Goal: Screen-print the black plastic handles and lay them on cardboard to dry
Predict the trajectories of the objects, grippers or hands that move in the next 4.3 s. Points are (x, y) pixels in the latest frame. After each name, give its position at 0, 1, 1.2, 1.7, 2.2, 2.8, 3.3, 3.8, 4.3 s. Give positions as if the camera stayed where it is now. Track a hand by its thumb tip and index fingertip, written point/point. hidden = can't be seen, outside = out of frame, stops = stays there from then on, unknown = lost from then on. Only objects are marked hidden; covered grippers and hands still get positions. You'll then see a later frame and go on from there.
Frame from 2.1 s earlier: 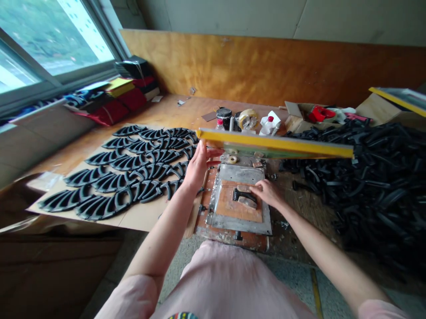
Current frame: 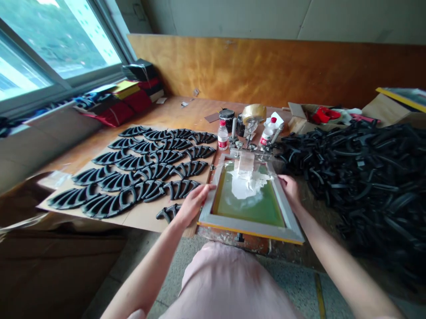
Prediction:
yellow-edged screen printing frame: (248, 197) (244, 197) (244, 198) (278, 144) stops
ink squeegee: (246, 165) (238, 194) (242, 174) hidden hidden hidden hidden hidden hidden
black plastic handle: hidden hidden hidden (244, 195) (193, 205) (156, 218) (153, 217) (143, 213) (144, 212)
left hand: (208, 187)/(214, 186) (215, 203)/(213, 198) (214, 200)/(212, 193) (207, 143)/(216, 144) (197, 206)/(197, 213) (162, 217)/(155, 222) (188, 221)/(179, 214) (183, 212)/(176, 204) (199, 195)/(195, 192)
right hand: (278, 177)/(275, 176) (245, 206)/(240, 204) (242, 179)/(239, 165) (251, 195)/(256, 196) (223, 217)/(222, 213) (254, 216)/(253, 215) (254, 217)/(252, 216) stops

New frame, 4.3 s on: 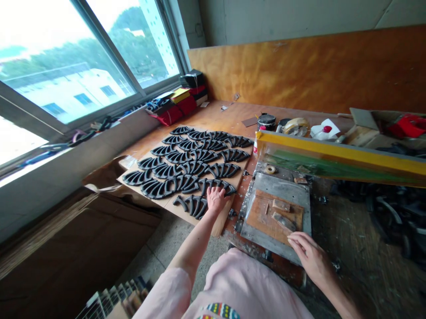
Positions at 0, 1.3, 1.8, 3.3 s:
left hand: (229, 198)/(225, 194) (226, 200)/(224, 201) (219, 200)/(220, 199) (165, 202)/(170, 202)
right hand: (292, 241)/(288, 241) (290, 245)/(286, 246) (292, 247)/(288, 247) (211, 205)/(218, 206)

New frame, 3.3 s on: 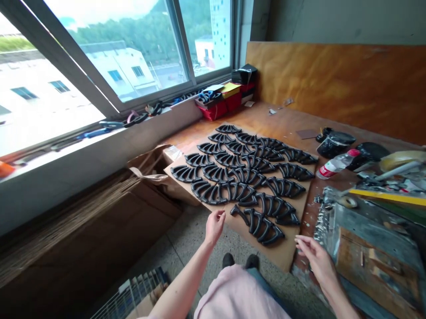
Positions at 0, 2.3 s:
left hand: (225, 213)/(226, 213) (197, 145)/(194, 150)
right hand: (299, 240)/(296, 238) (311, 194)/(306, 201)

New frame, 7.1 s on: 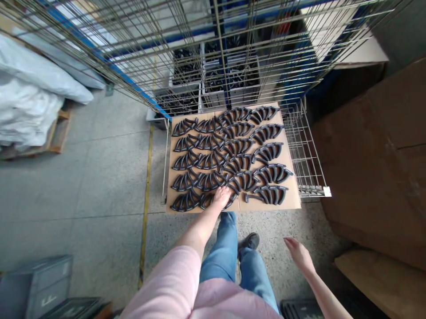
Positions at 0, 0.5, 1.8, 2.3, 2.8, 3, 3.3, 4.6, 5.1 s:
hinged wire rack shelf: (226, 75) (226, 75) (226, 75) (226, 63) (229, 135) (227, 152) (226, 152) hidden hidden
left hand: (228, 195)/(230, 197) (218, 193)/(220, 189) (183, 121)/(187, 119) outside (211, 189)/(207, 190) (223, 209)/(220, 211) (226, 212)/(223, 208) outside outside

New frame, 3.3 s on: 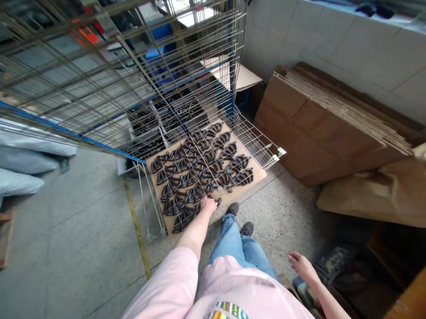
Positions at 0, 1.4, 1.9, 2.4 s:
taped flat cardboard sheet: (319, 137) (319, 137) (320, 135) (310, 131)
left hand: (218, 203)/(215, 202) (324, 125)/(324, 121) (326, 116)/(327, 114) (322, 116)/(323, 123)

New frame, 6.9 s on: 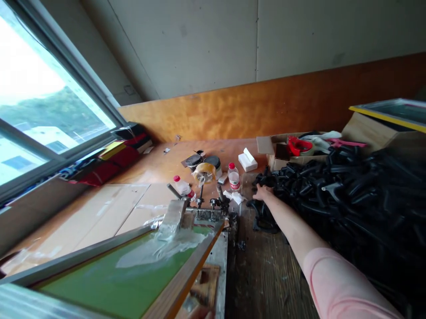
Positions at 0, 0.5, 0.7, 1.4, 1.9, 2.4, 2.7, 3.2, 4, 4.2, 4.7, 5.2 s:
yellow-edged screen printing frame: (123, 266) (123, 266) (123, 266) (123, 266) (123, 266) (123, 266) (123, 266) (123, 266) (123, 266) (123, 273) (178, 297) (184, 290)
ink squeegee: (173, 215) (173, 215) (173, 215) (173, 215) (173, 215) (173, 215) (173, 215) (173, 215) (170, 243) (169, 249) (167, 267) (167, 274)
black plastic handle: hidden hidden hidden hidden hidden hidden (278, 277) (270, 292) (181, 285) (187, 287) hidden hidden
right hand: (254, 198)/(258, 186) (254, 221)/(256, 203) (254, 237)/(254, 218) (344, 215)/(361, 208) (319, 247)/(323, 223) (286, 272)/(275, 248) (287, 289)/(269, 262) (266, 293)/(260, 280) (173, 304)/(172, 278) outside/(172, 301) (188, 263)/(187, 241) (190, 273)/(193, 266)

